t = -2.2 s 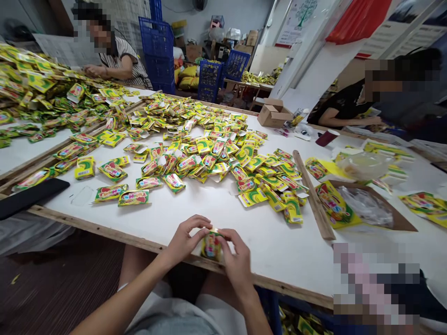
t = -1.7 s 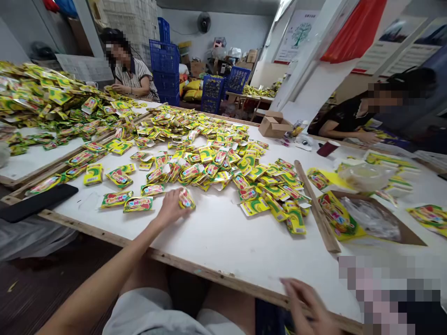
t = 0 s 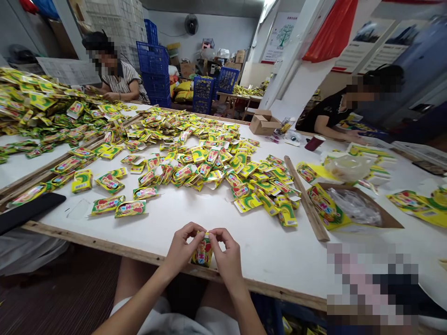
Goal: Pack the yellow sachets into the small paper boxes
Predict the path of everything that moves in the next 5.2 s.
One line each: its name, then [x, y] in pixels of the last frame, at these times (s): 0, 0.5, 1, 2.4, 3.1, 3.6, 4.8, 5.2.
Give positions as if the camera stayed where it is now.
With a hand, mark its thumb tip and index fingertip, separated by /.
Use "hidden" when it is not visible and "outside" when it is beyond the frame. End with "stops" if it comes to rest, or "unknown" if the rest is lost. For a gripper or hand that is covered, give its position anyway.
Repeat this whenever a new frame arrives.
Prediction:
small yellow-green paper box: [202, 250] [213, 253] hidden hidden hidden hidden hidden hidden
small yellow-green paper box: [131, 208] [131, 208] [164, 219] [195, 248] [224, 256] hidden hidden hidden
small yellow-green paper box: hidden hidden hidden hidden hidden [189, 173] [210, 252] [211, 251]
left hand: [204, 232]/[206, 235] [192, 240]/[199, 228] [170, 226]/[164, 204] [195, 234]/[197, 231] [191, 228]/[195, 217] [193, 180]/[186, 172] [211, 240]/[213, 238] [211, 236]/[213, 237]
right hand: [211, 233]/[209, 235] [229, 250]/[225, 247] [240, 261]/[243, 253] [203, 235]/[200, 232] [234, 247]/[229, 244] [277, 273]/[275, 266] [218, 242]/[215, 239] [218, 238]/[215, 237]

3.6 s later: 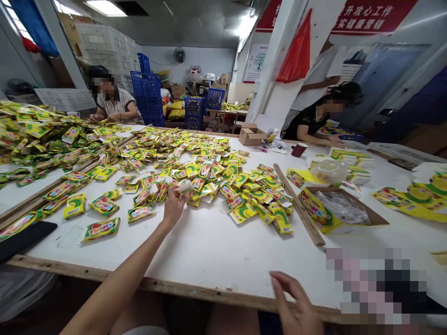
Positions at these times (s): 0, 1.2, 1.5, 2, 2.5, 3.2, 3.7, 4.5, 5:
small yellow-green paper box: [182, 189] [208, 269] [209, 268] [259, 285] hidden hidden hidden hidden hidden
small yellow-green paper box: [141, 197] [141, 197] [141, 197] [141, 197] [140, 197] [217, 267] [217, 269] [216, 271] [226, 273]
left hand: [187, 195]/[180, 188] [207, 256]/[209, 253] [207, 252]/[209, 252] [185, 242]/[185, 227] [148, 199]/[141, 185] [210, 259]/[208, 243] [210, 258]/[212, 246] [212, 251]/[213, 251] [201, 252]/[204, 241]
right hand: [275, 283]/[274, 276] [214, 257]/[211, 254] [215, 253]/[212, 253] [252, 268]/[248, 265] unknown

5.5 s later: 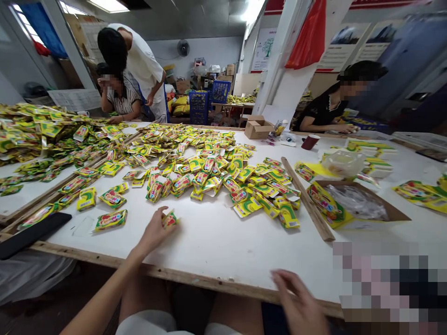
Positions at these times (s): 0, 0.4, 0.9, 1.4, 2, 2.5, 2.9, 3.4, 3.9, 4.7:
small yellow-green paper box: [170, 220] [211, 259] [216, 259] [217, 264] [216, 260] [214, 264] [215, 263] hidden hidden hidden
left hand: [176, 224]/[169, 208] [211, 250]/[210, 239] [214, 249]/[215, 247] [213, 251]/[218, 246] [214, 246]/[217, 245] [214, 251]/[218, 249] [213, 250]/[218, 246] [174, 198]/[163, 187] unknown
right hand: [259, 273]/[259, 269] [218, 248]/[220, 241] [223, 245]/[217, 243] [222, 249]/[219, 245] [222, 245]/[219, 245] [220, 253]/[219, 248] [220, 253]/[217, 248] unknown

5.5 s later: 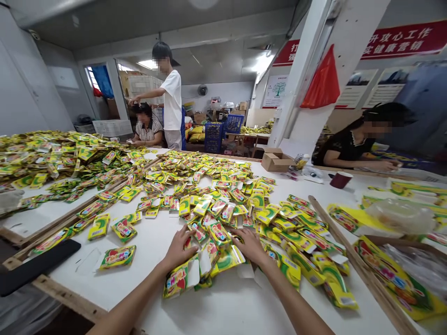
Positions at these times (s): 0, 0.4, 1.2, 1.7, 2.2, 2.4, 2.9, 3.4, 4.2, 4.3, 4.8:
small yellow-green paper box: [178, 279] [181, 290] [217, 318] outside outside outside outside outside outside stops
small yellow-green paper box: [227, 260] [234, 271] stops
left hand: [197, 246]/[195, 230] [185, 283]/[184, 256] outside/[211, 289] outside/[243, 315] outside/[250, 332] [249, 334]/[249, 328] [247, 327]/[247, 326] [246, 331]/[248, 331] [247, 333]/[250, 333] [247, 334]/outside outside
right hand: [232, 237]/[231, 231] [262, 270]/[257, 264] outside/[234, 321] outside/[255, 332] outside/[253, 330] outside/[254, 330] [259, 334]/[253, 330] [258, 333]/[253, 329] [261, 334]/outside outside outside

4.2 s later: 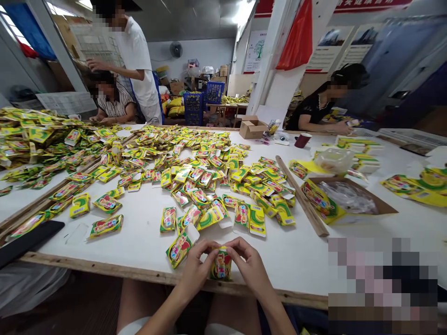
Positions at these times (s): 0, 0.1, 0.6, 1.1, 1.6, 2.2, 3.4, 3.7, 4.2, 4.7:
small yellow-green paper box: [180, 248] [180, 248] [180, 248] [180, 248] [180, 248] [187, 244] [212, 264] [212, 260] [214, 265] hidden
left hand: [218, 249]/[221, 249] [218, 249]/[221, 250] [220, 254]/[225, 252] [219, 253]/[223, 248] [219, 257]/[223, 247] [187, 242]/[179, 227] [209, 247]/[210, 248] [210, 242]/[211, 243] [209, 250]/[213, 250] [193, 228]/[188, 211]
right hand: [227, 247]/[227, 251] [228, 249]/[226, 252] [229, 252]/[230, 255] [228, 247]/[227, 250] [228, 257]/[225, 253] unknown

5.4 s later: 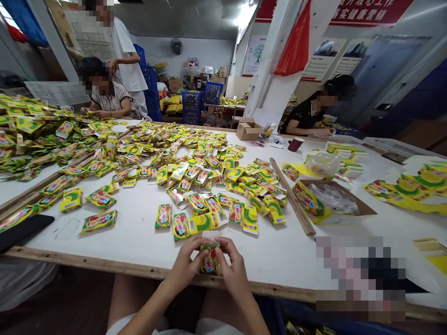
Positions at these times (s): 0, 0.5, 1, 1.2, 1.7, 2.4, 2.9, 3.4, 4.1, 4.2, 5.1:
left hand: [208, 249]/[214, 245] [210, 244]/[213, 243] [211, 238]/[212, 239] [209, 241]/[210, 239] [212, 240]/[214, 239] [210, 241]/[211, 242] [208, 248]/[210, 234] [207, 242]/[209, 243] [210, 243]/[209, 245] [209, 244]/[208, 246] [211, 229]/[212, 220]

